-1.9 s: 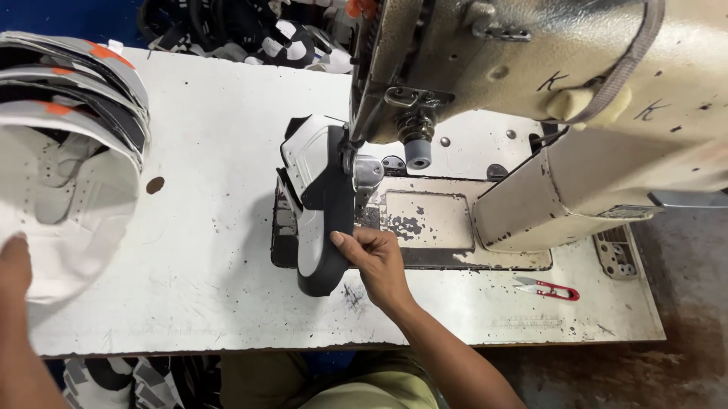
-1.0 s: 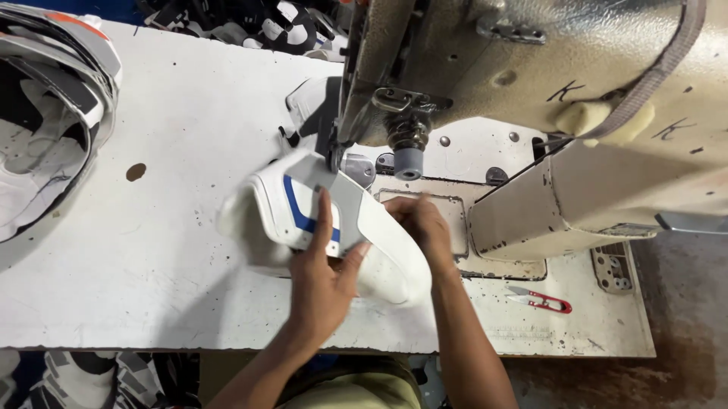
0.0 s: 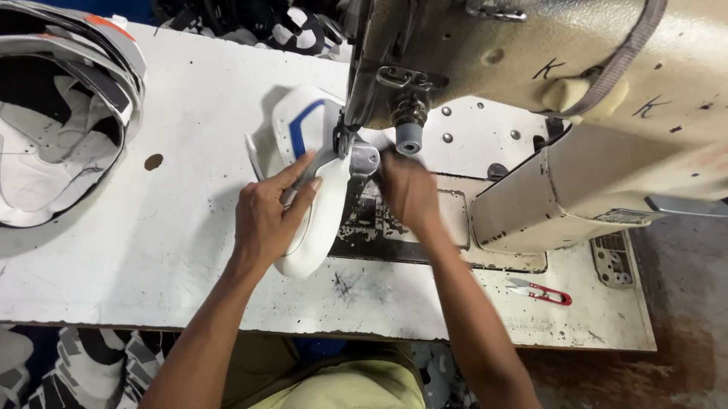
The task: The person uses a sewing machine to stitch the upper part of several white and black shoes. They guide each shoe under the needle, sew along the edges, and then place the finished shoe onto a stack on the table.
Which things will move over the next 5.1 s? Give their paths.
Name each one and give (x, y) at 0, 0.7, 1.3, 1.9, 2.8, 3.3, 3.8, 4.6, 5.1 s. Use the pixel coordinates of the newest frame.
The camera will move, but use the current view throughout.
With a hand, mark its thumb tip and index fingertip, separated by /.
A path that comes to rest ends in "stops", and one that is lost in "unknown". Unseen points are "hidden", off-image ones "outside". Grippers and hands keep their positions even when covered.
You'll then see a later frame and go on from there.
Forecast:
white shoe upper with blue stripe and orange heel: (312, 176) (312, 179) (309, 156) (297, 138) (310, 192) (309, 187) (310, 194) (306, 162) (299, 179)
left hand: (318, 186)/(310, 155) (314, 188)/(314, 158) (309, 201)/(311, 155) (312, 165)/(308, 132) (325, 193)/(306, 149) (303, 248)/(254, 167) (301, 178)/(297, 141) (307, 178)/(264, 131) (207, 123)/(163, 77)
right hand: (380, 174)/(387, 167) (314, 245)/(306, 238) (316, 215)/(312, 216) (328, 180)/(324, 179) (341, 200)/(335, 194) (329, 209)/(336, 175) (317, 253)/(307, 249) (328, 212)/(324, 216) (306, 219)/(298, 212)

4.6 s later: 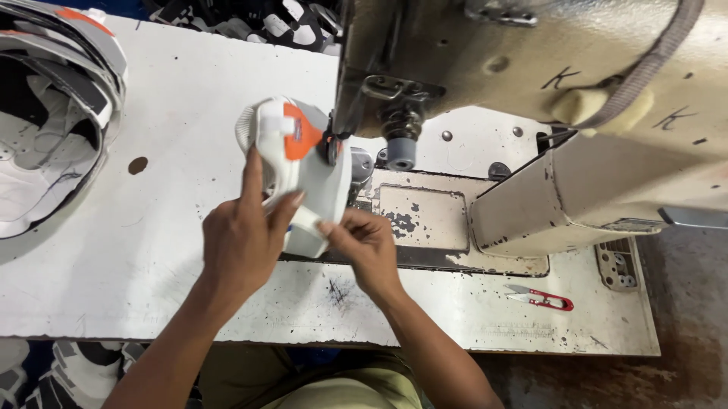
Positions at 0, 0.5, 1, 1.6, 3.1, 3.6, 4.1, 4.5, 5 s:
white shoe upper with blue stripe and orange heel: (298, 176) (292, 193) (298, 199) (301, 176) hidden (385, 189) hidden hidden hidden
black and white shoe upper: (48, 148) (48, 148) (64, 173) (79, 199) (298, 191) (303, 184) (302, 165) (289, 136) (262, 198)
left hand: (299, 195)/(252, 144) (191, 133)/(141, 84) unknown
right hand: (322, 230)/(318, 232) (299, 236)/(291, 228) (321, 212)/(310, 213) (317, 205)/(316, 222) (340, 198)/(350, 224) (396, 201)/(398, 204) (352, 227)/(343, 216) (298, 199)/(295, 206) (315, 189)/(309, 195)

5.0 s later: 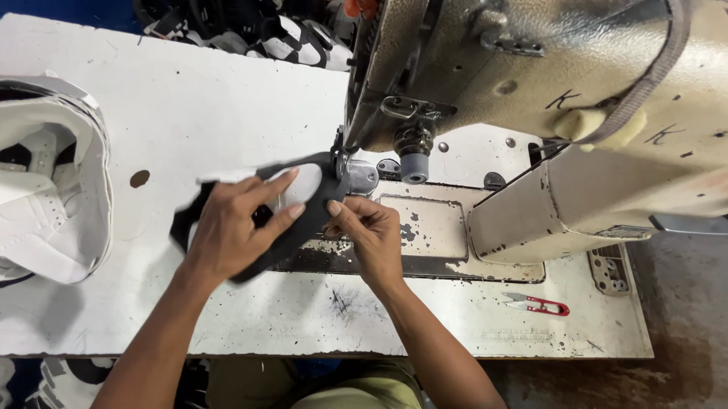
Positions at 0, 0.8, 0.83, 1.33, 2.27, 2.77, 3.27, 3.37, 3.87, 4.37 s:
black and white shoe upper: (273, 214) (309, 221) (310, 219) (298, 231) (305, 209) (312, 181) (305, 239) (309, 241) (310, 216) (316, 185)
white shoe upper with blue stripe and orange heel: (51, 191) (51, 191) (51, 191) (51, 191) (51, 191) (51, 191) (39, 192) (34, 199) (66, 195) (256, 262)
left hand: (300, 213)/(296, 175) (323, 210)/(300, 167) (324, 210)/(296, 165) (292, 244)/(276, 191) (305, 242)/(262, 179) (322, 173)/(277, 127) (47, 216)/outside (28, 239)/outside (60, 247)/(24, 255) (235, 260)/(225, 243)
right hand: (334, 207)/(327, 212) (327, 281)/(319, 264) (327, 276)/(320, 256) (327, 225)/(328, 225) (338, 208)/(334, 228) (308, 260)/(307, 250) (334, 236)/(338, 256) (335, 237)/(342, 256) (334, 228)/(349, 250) (334, 207)/(339, 225)

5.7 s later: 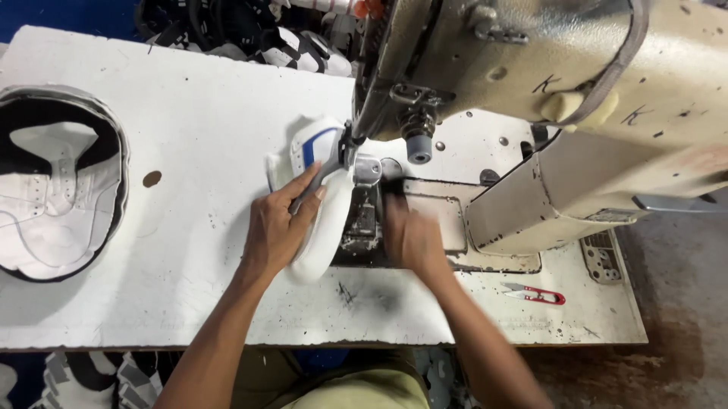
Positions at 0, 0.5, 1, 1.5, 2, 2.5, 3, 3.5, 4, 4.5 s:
white shoe upper with blue stripe and orange heel: (315, 195) (320, 188) (315, 154) (310, 161) (318, 180) (331, 176) (337, 175) (340, 153) (329, 141) (323, 176)
black and white shoe upper: (59, 187) (59, 187) (59, 187) (59, 187) (59, 187) (59, 187) (59, 187) (59, 187) (59, 187) (43, 196)
left hand: (322, 194)/(314, 167) (314, 220)/(319, 179) (326, 181)/(322, 147) (310, 188)/(298, 156) (319, 213)/(308, 170) (300, 247)/(256, 178) (306, 193)/(292, 153) (293, 219)/(261, 160) (313, 168)/(269, 124) (40, 225)/(9, 241)
right hand: (390, 223)/(393, 199) (345, 239)/(334, 226) (330, 202)/(325, 201) (338, 189)/(333, 190) (341, 214)/(333, 219) (336, 218)/(331, 207) (314, 262)/(304, 259) (333, 203)/(319, 202) (310, 242)/(304, 235) (329, 209)/(326, 218)

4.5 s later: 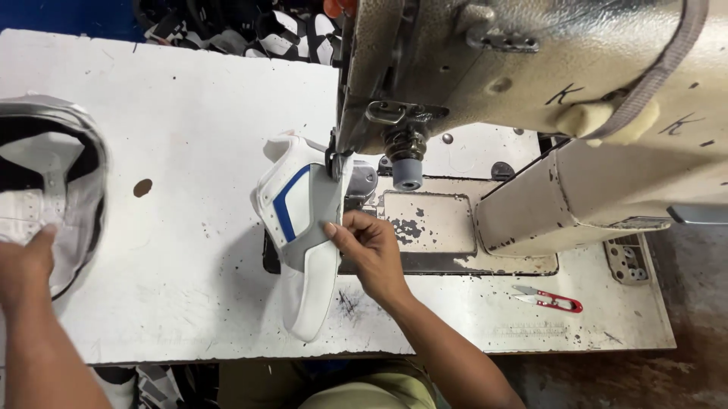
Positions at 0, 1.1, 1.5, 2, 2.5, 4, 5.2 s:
white shoe upper with blue stripe and orange heel: (305, 227) (327, 191) (333, 129) (333, 129) (424, 257) (269, 48) (269, 48)
black and white shoe upper: (48, 202) (171, 233) (323, 238) (311, 209) (318, 221) (287, 171) (309, 212)
left hand: (47, 232)/(19, 249) (192, 264)/(164, 241) (361, 245)/(323, 178) (335, 218)/(323, 183) (333, 196)/(321, 170) (319, 199)/(299, 154) (304, 248)/(256, 182)
right hand: (330, 228)/(327, 237) (339, 207)/(336, 213) (391, 210)/(375, 215) (389, 199)/(386, 200) (413, 287)/(416, 267) (337, 205)/(332, 210) (328, 254)/(326, 231)

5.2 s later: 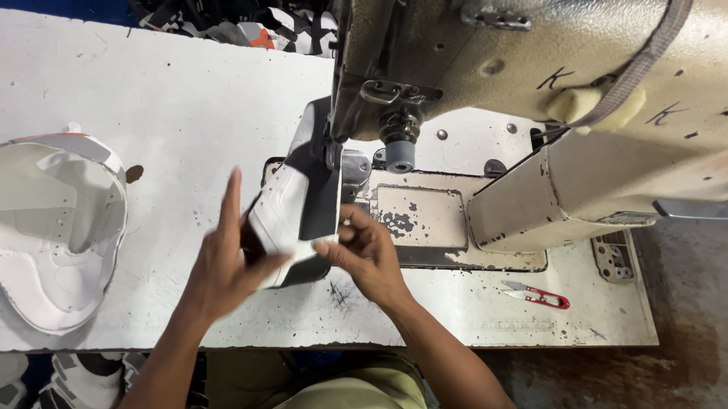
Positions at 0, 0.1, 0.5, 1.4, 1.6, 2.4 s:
black and white shoe upper: (296, 204) (293, 206) (296, 212) (292, 174) (295, 174) (303, 215)
left hand: (291, 242)/(243, 174) (290, 268)/(247, 192) (290, 216)/(276, 171) (277, 208)/(241, 158) (295, 189)/(249, 137) (302, 119)/(295, 117)
right hand: (316, 248)/(315, 224) (317, 233)/(319, 209) (322, 246)/(323, 250) (323, 195)/(314, 212) (323, 221)/(328, 231) (325, 226)/(328, 240)

